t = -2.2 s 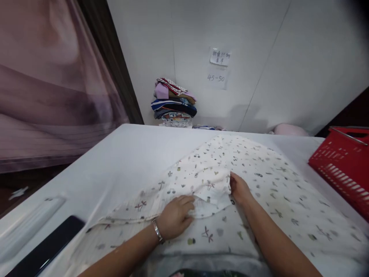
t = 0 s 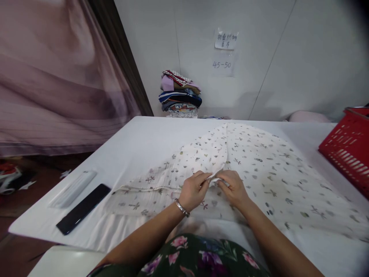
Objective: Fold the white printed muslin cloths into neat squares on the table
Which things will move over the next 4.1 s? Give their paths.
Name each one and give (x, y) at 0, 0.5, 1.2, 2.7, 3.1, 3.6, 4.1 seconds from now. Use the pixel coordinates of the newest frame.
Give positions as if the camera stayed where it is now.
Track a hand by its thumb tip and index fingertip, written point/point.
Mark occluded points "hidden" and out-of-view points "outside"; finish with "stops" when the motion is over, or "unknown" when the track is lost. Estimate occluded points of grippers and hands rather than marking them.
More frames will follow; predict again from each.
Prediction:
white printed muslin cloth: (232, 174) (232, 175) (233, 175) (221, 180) stops
left hand: (209, 180)/(215, 176) (211, 185)/(219, 179) (211, 185)/(216, 181) (136, 122)/(141, 123) (124, 139)/(129, 139) (114, 149)/(122, 143) unknown
right hand: (218, 181)/(214, 180) (218, 181)/(217, 183) (216, 183)/(213, 181) (218, 166)/(214, 160) (240, 164)/(234, 164) (238, 160)/(236, 164) (231, 154)/(231, 157)

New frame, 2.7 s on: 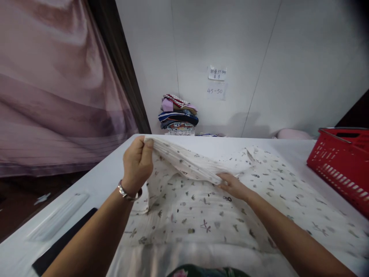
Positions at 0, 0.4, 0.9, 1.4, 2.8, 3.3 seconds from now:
white printed muslin cloth: (225, 196) (225, 196) (224, 196) (222, 198) (220, 205) (220, 203)
left hand: (149, 142)/(151, 143) (134, 157)/(137, 157) (128, 167)/(134, 162) unknown
right hand: (220, 182)/(215, 177) (240, 179)/(235, 179) (238, 176)/(237, 179) (231, 169)/(231, 172) (240, 175)/(238, 172) (242, 185)/(242, 187)

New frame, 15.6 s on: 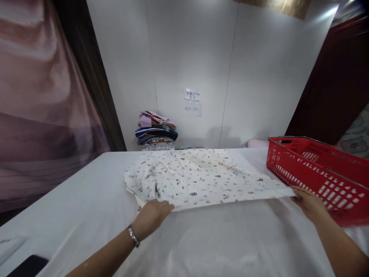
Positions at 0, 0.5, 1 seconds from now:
white printed muslin cloth: (199, 179) (203, 195) (198, 197)
left hand: (166, 211)/(172, 212) (171, 234)/(169, 235) (72, 213)/(84, 216)

